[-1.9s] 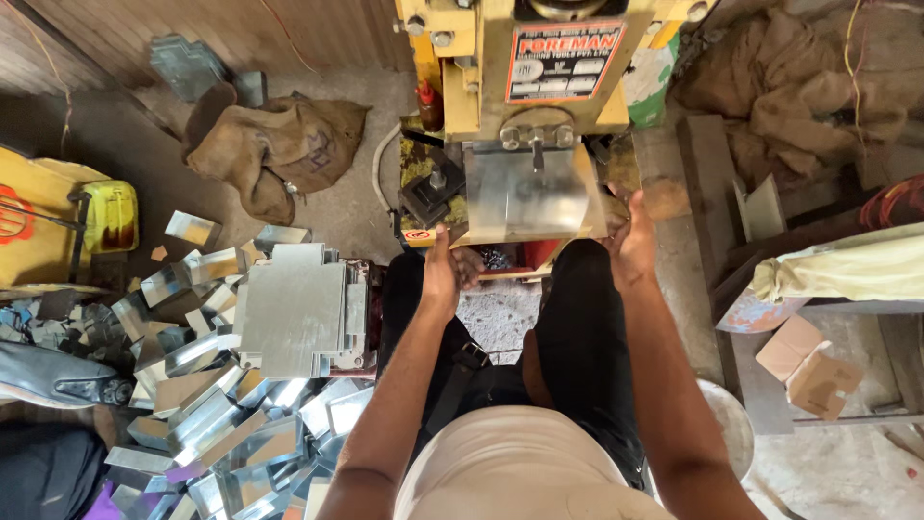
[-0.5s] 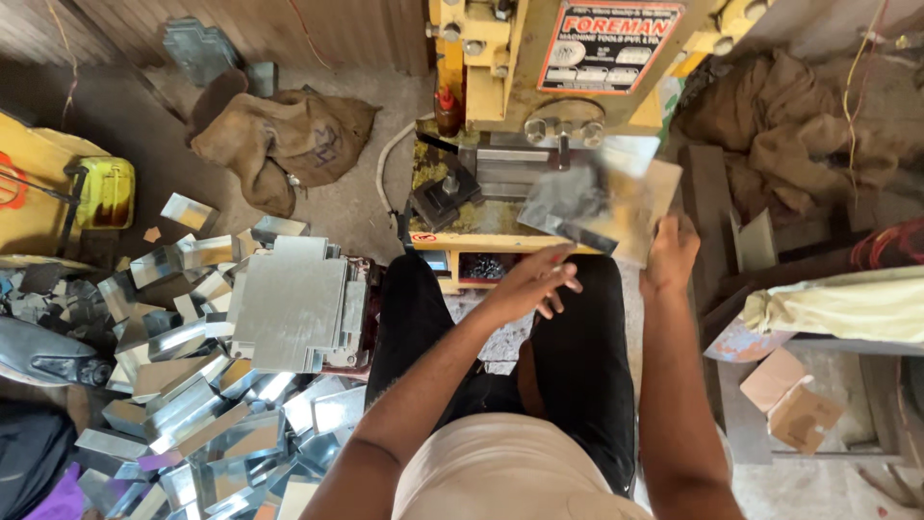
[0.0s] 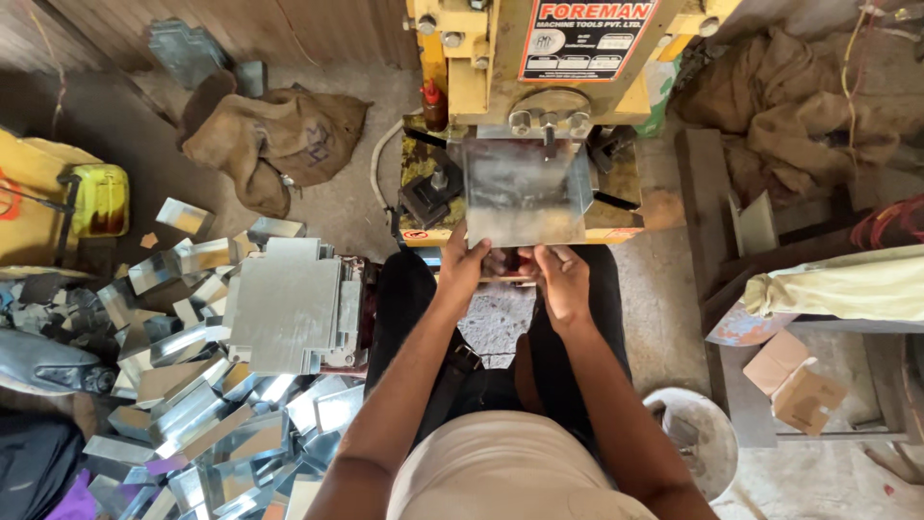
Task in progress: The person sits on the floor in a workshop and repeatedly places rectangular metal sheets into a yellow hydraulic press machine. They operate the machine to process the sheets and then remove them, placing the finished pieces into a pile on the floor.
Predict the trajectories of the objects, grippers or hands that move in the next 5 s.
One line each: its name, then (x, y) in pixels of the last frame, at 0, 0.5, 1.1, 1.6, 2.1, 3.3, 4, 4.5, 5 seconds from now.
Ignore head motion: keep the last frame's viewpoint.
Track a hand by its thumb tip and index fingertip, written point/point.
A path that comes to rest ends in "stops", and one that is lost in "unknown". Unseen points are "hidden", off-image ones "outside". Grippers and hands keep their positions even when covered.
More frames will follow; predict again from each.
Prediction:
galvanized metal sheet: (525, 192) (530, 189) (533, 178) (560, 247) (532, 176) (528, 231) hidden hidden hidden
left hand: (488, 243)/(483, 219) (508, 268)/(514, 267) (526, 221)/(529, 238) (492, 228)/(509, 236) (484, 214)/(470, 182) (470, 297)/(461, 272) (413, 379)/(412, 363) (382, 382)/(374, 362) outside
right hand: (539, 248)/(531, 245) (545, 239)/(541, 242) (559, 237)/(549, 238) (651, 221)/(614, 220) (556, 210)/(591, 164) (577, 237)/(589, 220) (564, 205)/(556, 149) (385, 134)/(383, 87) (311, 155)/(302, 104)

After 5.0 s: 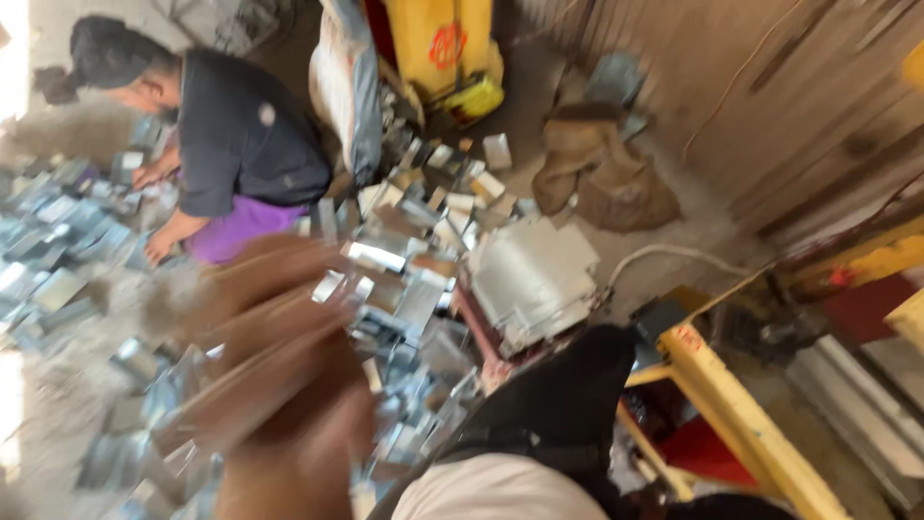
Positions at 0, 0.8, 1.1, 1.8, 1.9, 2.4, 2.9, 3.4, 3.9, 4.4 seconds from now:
galvanized metal sheet: (528, 280) (528, 280) (528, 280) (508, 282) (510, 281) (513, 288) (502, 294) (499, 273) (535, 271) (716, 465)
left hand: (409, 266)/(381, 252) (234, 259)/(101, 180) (446, 275)/(402, 191) (513, 280)/(482, 231) (512, 264)/(481, 218) (519, 308)/(498, 267) (513, 351)/(521, 320) (501, 264)/(480, 229) (543, 277)/(529, 273) (676, 406)/(679, 402)
right hand: (700, 239)/(727, 211) (847, 306)/(900, 267) outside outside outside outside outside/(701, 498) (673, 511)/(672, 485) (661, 515)/(663, 491) outside

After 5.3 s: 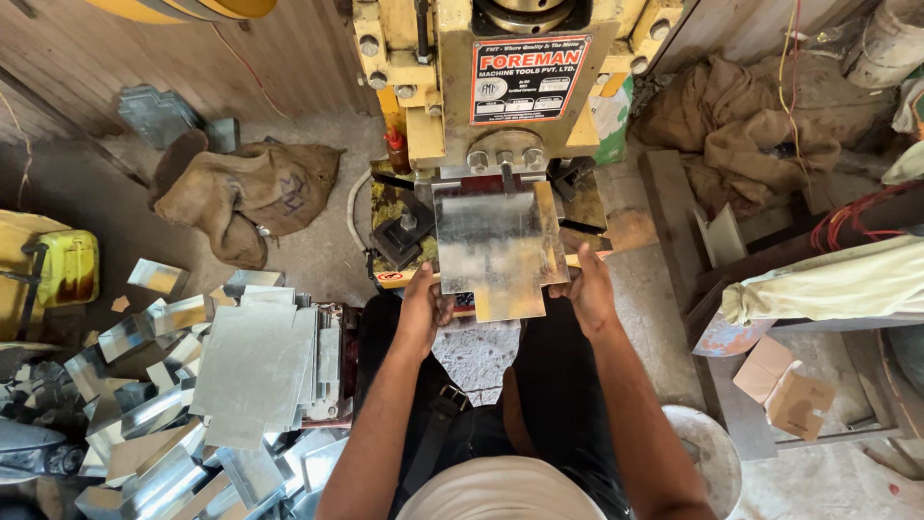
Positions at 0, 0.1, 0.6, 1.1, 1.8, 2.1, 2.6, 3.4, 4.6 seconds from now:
galvanized metal sheet: (498, 246) (497, 247) (510, 232) (532, 258) (515, 261) (512, 257) (495, 247) (502, 223) (497, 206)
left hand: (426, 265)/(447, 270) (420, 265)/(448, 268) (460, 283)/(474, 256) (499, 301)/(487, 276) (471, 308)/(471, 292) (459, 301)/(467, 291) (444, 286)/(455, 288) (419, 264)/(458, 247) (494, 266)/(492, 267)
right hand: (586, 243)/(558, 235) (592, 241)/(557, 237) (583, 229)/(569, 224) (558, 373)/(544, 374) (597, 291)/(593, 271) (591, 291)/(574, 280) (560, 281)/(562, 257) (566, 226)/(553, 221) (534, 271)/(518, 271)

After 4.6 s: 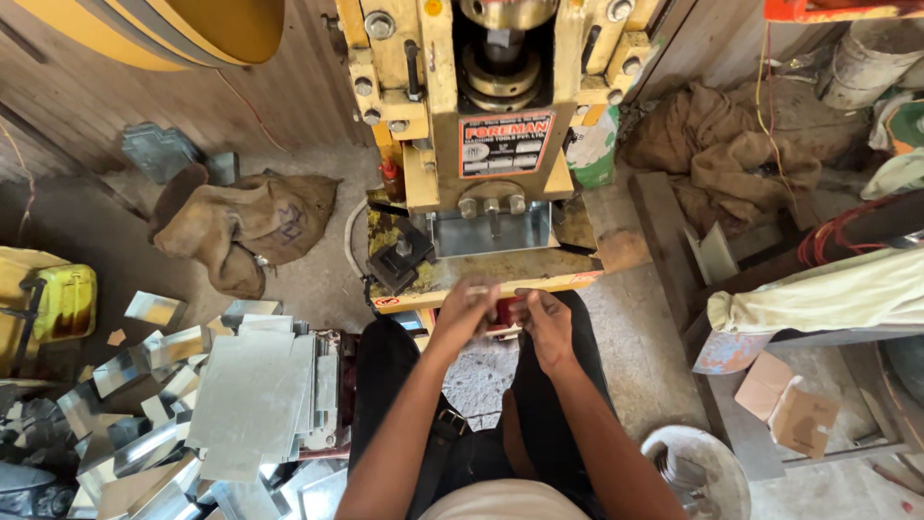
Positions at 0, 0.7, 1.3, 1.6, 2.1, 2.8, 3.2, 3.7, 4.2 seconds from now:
galvanized metal sheet: (494, 231) (509, 265) (486, 234) (497, 231) (481, 276) outside outside outside hidden
galvanized metal sheet: (248, 397) (248, 397) (248, 397) (248, 397) (248, 397) (248, 397) (248, 397) (264, 396) (309, 377)
left hand: (493, 289)/(492, 290) (415, 266)/(458, 270) (448, 274)/(429, 250) (458, 267)/(421, 252) (460, 335)/(430, 303) (299, 376)/(266, 369) (282, 391)/(221, 393) (283, 386)/(205, 376) (278, 375)/(270, 372)
right hand: (532, 294)/(517, 294) (556, 272)/(564, 247) (525, 266)/(547, 237) (528, 259)/(558, 228) (544, 266)/(528, 252) (296, 465)/(281, 449) (396, 348)/(391, 341) (416, 341)/(413, 335) (409, 375)/(399, 348)

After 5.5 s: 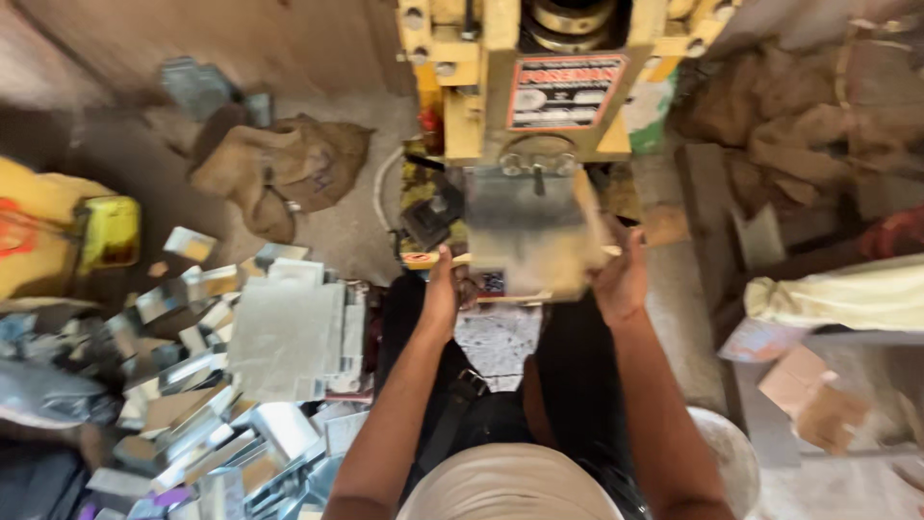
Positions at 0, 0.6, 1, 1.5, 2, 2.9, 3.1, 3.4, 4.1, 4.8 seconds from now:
galvanized metal sheet: (534, 234) (551, 245) (541, 243) (529, 230) (538, 204) (530, 210) (532, 203) (532, 192) (530, 205) (538, 191)
left hand: (440, 249)/(475, 258) (512, 296)/(522, 260) (488, 274)/(493, 272) (457, 259)/(481, 264) (455, 245)/(494, 230) (492, 270)/(490, 254) (517, 281)/(519, 280) (534, 211)/(536, 233) (502, 256)/(476, 223) (499, 227)/(459, 188)
right hand: (635, 232)/(596, 227) (541, 398)/(523, 396) (594, 279)/(609, 248) (617, 240)/(590, 242) (609, 210)/(601, 212) (549, 256)/(545, 257) (562, 252)/(551, 251) (612, 244)/(565, 247) (556, 247)/(597, 203) (574, 221)/(612, 190)

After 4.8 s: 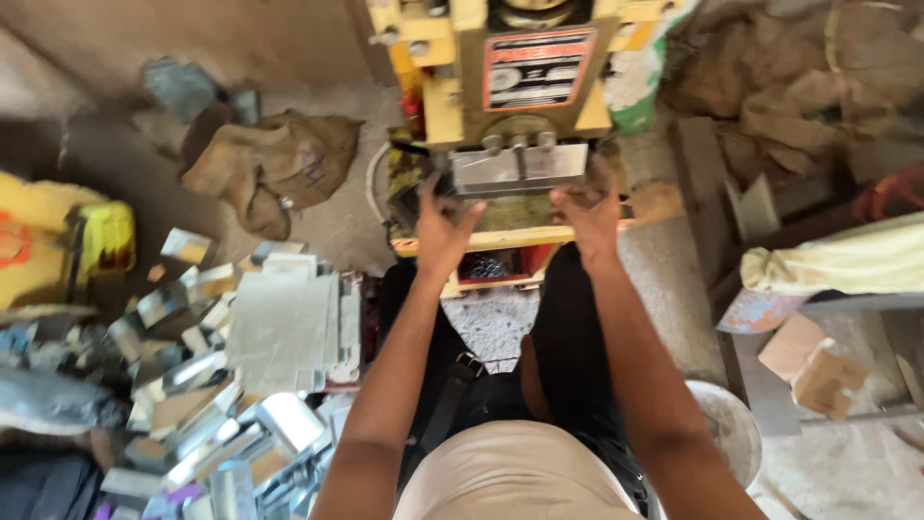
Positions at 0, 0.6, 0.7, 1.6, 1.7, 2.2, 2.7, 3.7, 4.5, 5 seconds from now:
galvanized metal sheet: (520, 169) (517, 223) (456, 261) hidden hidden hidden hidden hidden hidden hidden
galvanized metal sheet: (282, 329) (282, 329) (282, 329) (247, 326) (251, 319) (471, 289) (516, 234) (514, 202) (511, 224) (518, 232)
left hand: (482, 206)/(440, 171) (469, 302)/(451, 271) (461, 330)/(445, 313) (220, 315)/(184, 325) (221, 303)/(214, 309) (409, 262)/(407, 263) (471, 265)/(479, 269) (431, 226)/(469, 219) (462, 251)/(470, 253) (467, 276)/(473, 275)
right hand: (556, 196)/(594, 163) (583, 227)/(572, 217) (514, 276)/(517, 246) (530, 320)/(524, 312) (530, 317)/(524, 310) (530, 331)/(546, 267) (563, 259)/(575, 225) (577, 188)/(559, 190) (575, 260)/(576, 241) (574, 269)/(579, 244)

